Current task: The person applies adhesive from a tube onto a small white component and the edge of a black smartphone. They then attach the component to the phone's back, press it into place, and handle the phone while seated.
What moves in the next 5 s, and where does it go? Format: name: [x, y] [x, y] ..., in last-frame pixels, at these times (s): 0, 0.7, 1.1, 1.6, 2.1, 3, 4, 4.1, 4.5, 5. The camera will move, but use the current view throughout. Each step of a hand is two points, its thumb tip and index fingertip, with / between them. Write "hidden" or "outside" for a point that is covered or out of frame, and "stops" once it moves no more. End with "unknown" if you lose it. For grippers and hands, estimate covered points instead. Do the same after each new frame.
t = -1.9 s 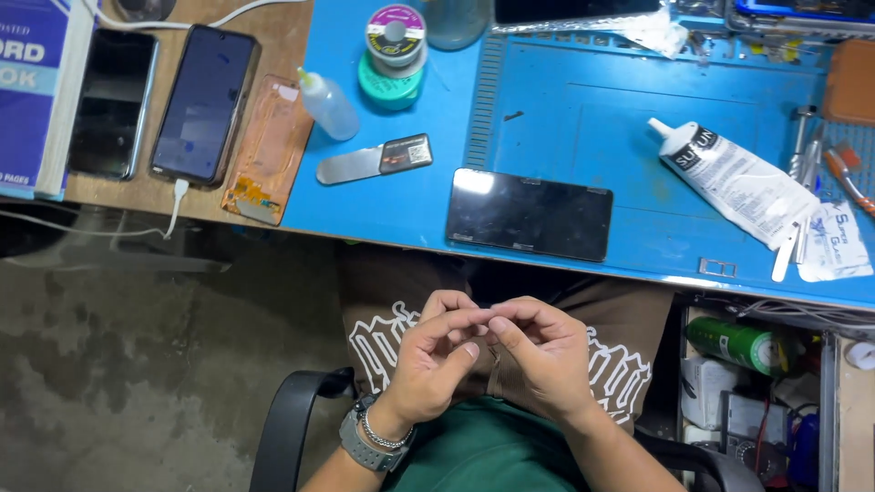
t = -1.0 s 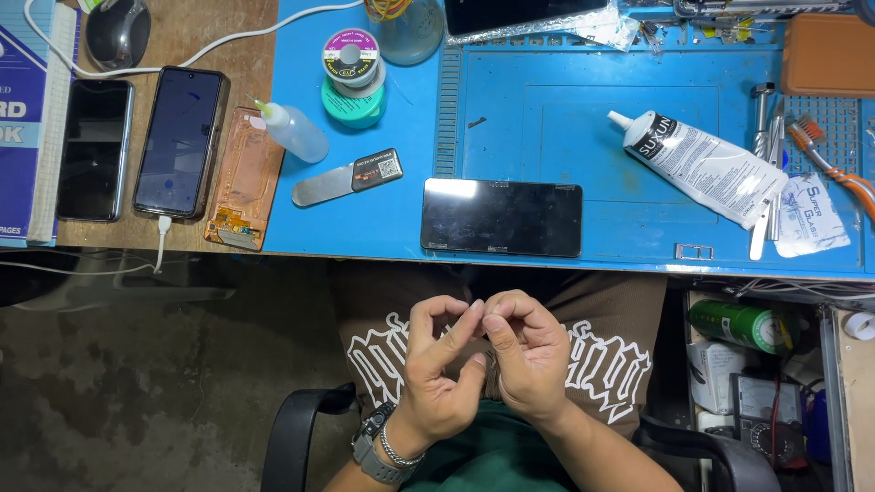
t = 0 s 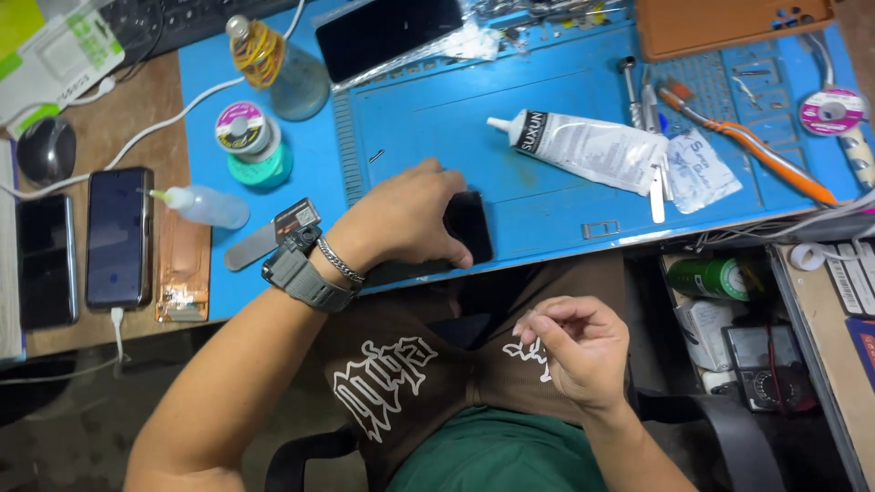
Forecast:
black smartphone: [444, 235] [444, 327] [443, 328] [441, 326] [443, 324] [445, 363] [435, 375] [435, 385] [439, 395] [436, 405]
small clear tape piece: hidden [500, 340] [495, 336] [493, 334] [489, 343] [481, 367] hidden hidden hidden hidden
left hand: [470, 267]/[458, 201] [482, 337]/[453, 315] [480, 337]/[448, 320] [481, 333]/[445, 321] [482, 334]/[446, 325] [463, 365]/[452, 342] [456, 424]/[419, 403] [459, 444]/[421, 420] [451, 453]/[432, 449] [432, 455]/[423, 458]
right hand: [535, 320]/[546, 324] [514, 341]/[536, 297] [505, 345]/[528, 305] [502, 342]/[525, 307] [499, 351]/[520, 311] [491, 370]/[506, 334] [490, 422]/[491, 406] [489, 428]/[489, 414] [489, 435]/[482, 438] [488, 446]/[478, 450]

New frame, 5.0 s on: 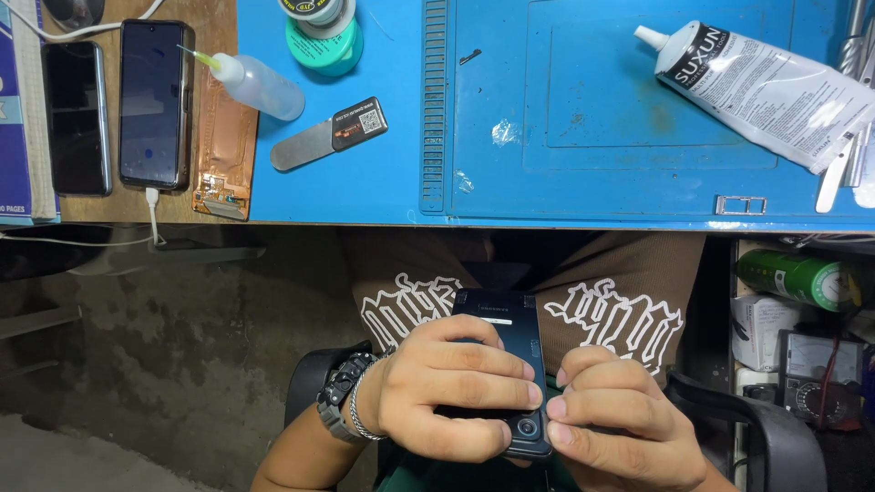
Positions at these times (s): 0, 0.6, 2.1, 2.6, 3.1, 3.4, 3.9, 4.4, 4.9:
black smartphone: [503, 369] [509, 383] [524, 390] [533, 364] [555, 338] [540, 325] [547, 326] [544, 327] [537, 327]
left hand: [512, 436]/[498, 436] [518, 468]/[499, 439] [528, 456]/[502, 410] [390, 377]/[360, 325] [193, 223]/[205, 240] [324, 217]/[325, 209] [334, 206]/[332, 199] [344, 213]/[340, 208] [347, 216]/[343, 211]
right hand: [560, 428]/[551, 433] [550, 448]/[544, 437] [525, 382]/[517, 338] [524, 368]/[514, 346] [533, 343]/[537, 332] [521, 334]/[533, 330] [528, 339]/[536, 325] [524, 332]/[531, 324] [517, 338]/[526, 327]

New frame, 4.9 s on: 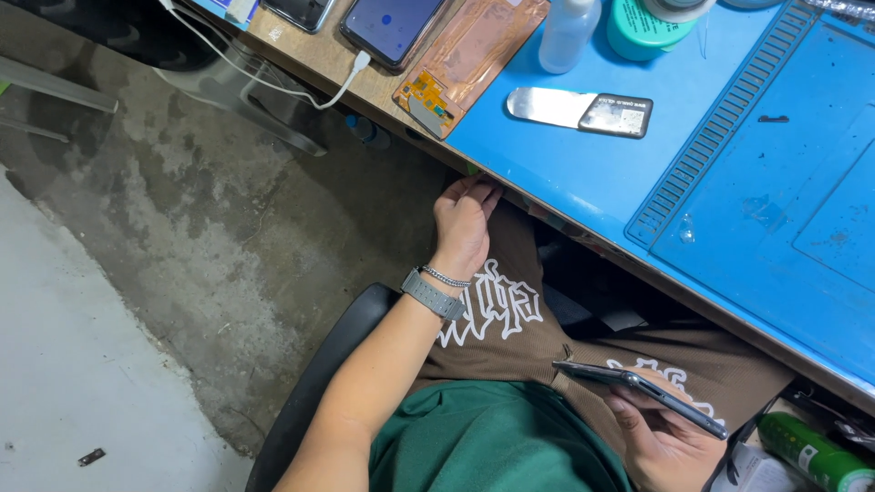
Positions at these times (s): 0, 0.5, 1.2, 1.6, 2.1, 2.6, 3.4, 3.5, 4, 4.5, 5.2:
black smartphone: [638, 392] [632, 398] [641, 422] [644, 423] [595, 416] [560, 425] [578, 413] [573, 411] [577, 419] [585, 426] [585, 426]
left hand: [487, 184]/[489, 177] [485, 186]/[480, 185] [476, 187]/[474, 183] [480, 185]/[480, 179] [578, 421]/[605, 357] [560, 446]/[608, 401] [571, 429]/[626, 358] [567, 426]/[618, 371] [578, 432]/[579, 418] stops
right hand: [612, 391]/[625, 386] [607, 395]/[609, 386] [621, 424]/[625, 404] [627, 425]/[629, 404] [605, 434]/[603, 397] [607, 417]/[611, 388] [625, 408]/[633, 407] [627, 418]/[632, 413] [605, 431]/[600, 443] [603, 445]/[597, 447] [594, 436]/[595, 448]

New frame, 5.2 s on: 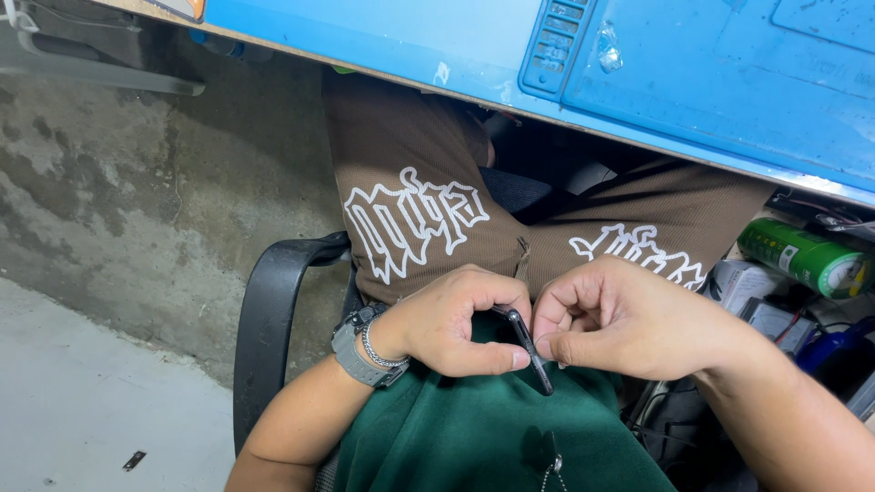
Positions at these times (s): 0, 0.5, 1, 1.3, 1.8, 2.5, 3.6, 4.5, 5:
black smartphone: [528, 350] [528, 353] [529, 349] [528, 348] [527, 349] [478, 288] [500, 273] [523, 266] [504, 257]
small clear tape piece: [537, 355] hidden hidden hidden hidden [479, 282] hidden hidden hidden
left hand: [527, 360]/[524, 339] [540, 370]/[525, 341] [528, 369]/[529, 339] [529, 369]/[524, 337] [536, 362]/[526, 339] [481, 282]/[469, 278] [497, 185]/[484, 172] [491, 128]/[510, 103] [483, 151]/[482, 121]
right hand: [546, 350]/[547, 365] [541, 355]/[546, 371] [553, 351]/[552, 368] [547, 349]/[549, 364] [541, 351]/[543, 367] [465, 337]/[475, 296] [518, 298]/[502, 287] [554, 360]/[522, 327] [509, 344]/[498, 321]

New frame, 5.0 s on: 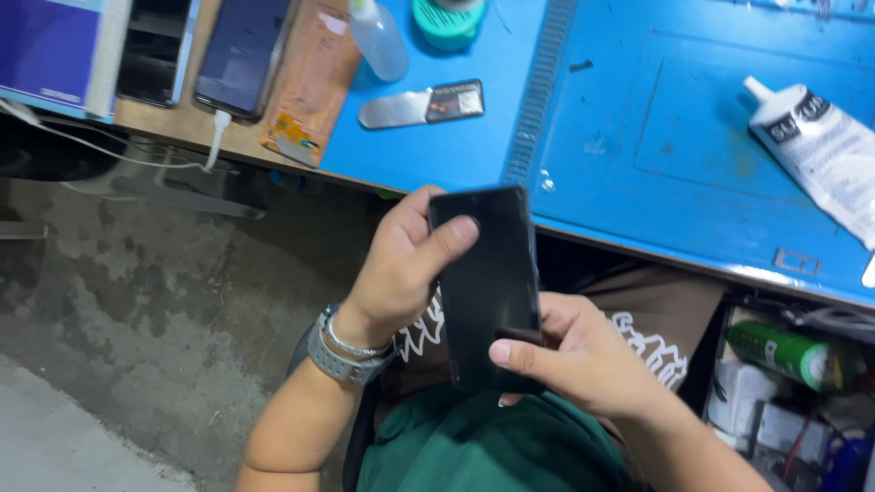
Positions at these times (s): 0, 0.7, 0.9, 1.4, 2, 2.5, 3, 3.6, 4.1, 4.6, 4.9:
black smartphone: [488, 290] [534, 355] [531, 362] [528, 353] [521, 347] [515, 332] [517, 318] [521, 338] [521, 342] [501, 299] [482, 296]
left hand: [472, 225]/[472, 212] [522, 420]/[515, 382] [517, 428]/[512, 398] [506, 409]/[499, 388] [490, 405]/[477, 396] [469, 375]/[463, 316] [459, 323]/[469, 273] [445, 378]/[467, 401] [478, 386]/[466, 387] [482, 320]/[488, 301] [460, 293]/[466, 271]
right hand: [494, 349]/[489, 343] [537, 348]/[532, 296] [540, 348]/[532, 303] [534, 344]/[534, 299] [540, 338]/[535, 295] [551, 321]/[549, 290] [551, 325]/[556, 283] [562, 322]/[556, 292] [553, 325]/[547, 297] [509, 344]/[519, 312] [586, 306]/[570, 305]

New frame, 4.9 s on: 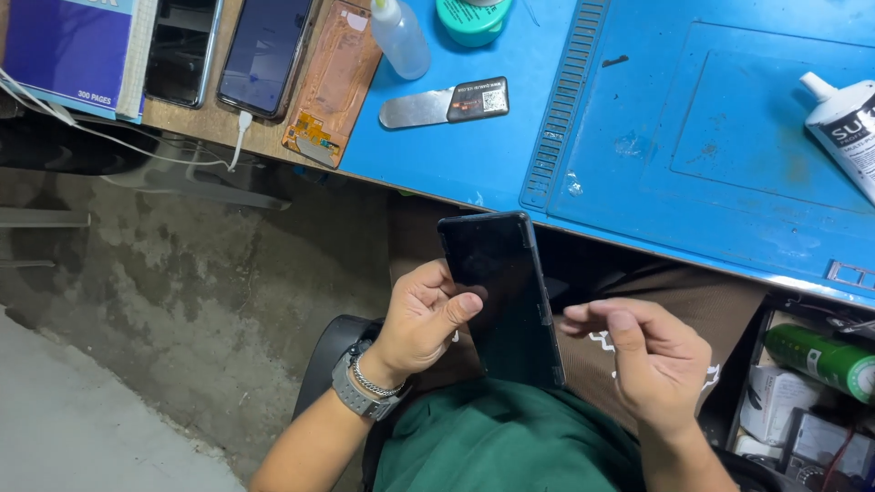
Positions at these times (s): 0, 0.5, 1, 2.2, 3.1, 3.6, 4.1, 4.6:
black smartphone: [502, 301] [513, 320] [507, 311] [518, 336] [519, 367] [515, 363] [500, 355] [482, 347]
small thin black button strip: [614, 60] [614, 60] [614, 60] [614, 60] [614, 60] [614, 60] [617, 64] [590, 154]
left hand: [479, 298]/[486, 275] [486, 315]/[498, 277] [502, 318]/[510, 273] [504, 333]/[524, 303] [508, 348]/[540, 324] [507, 341]/[538, 320] [487, 339]/[502, 325] [467, 328]/[476, 322]
right hand: [611, 315]/[593, 313] [592, 347]/[582, 328] [541, 374]/[555, 344] [546, 374]/[542, 357] [534, 374]/[536, 375] [529, 363]/[531, 368] [642, 78]/[632, 68] [613, 125]/[606, 143]

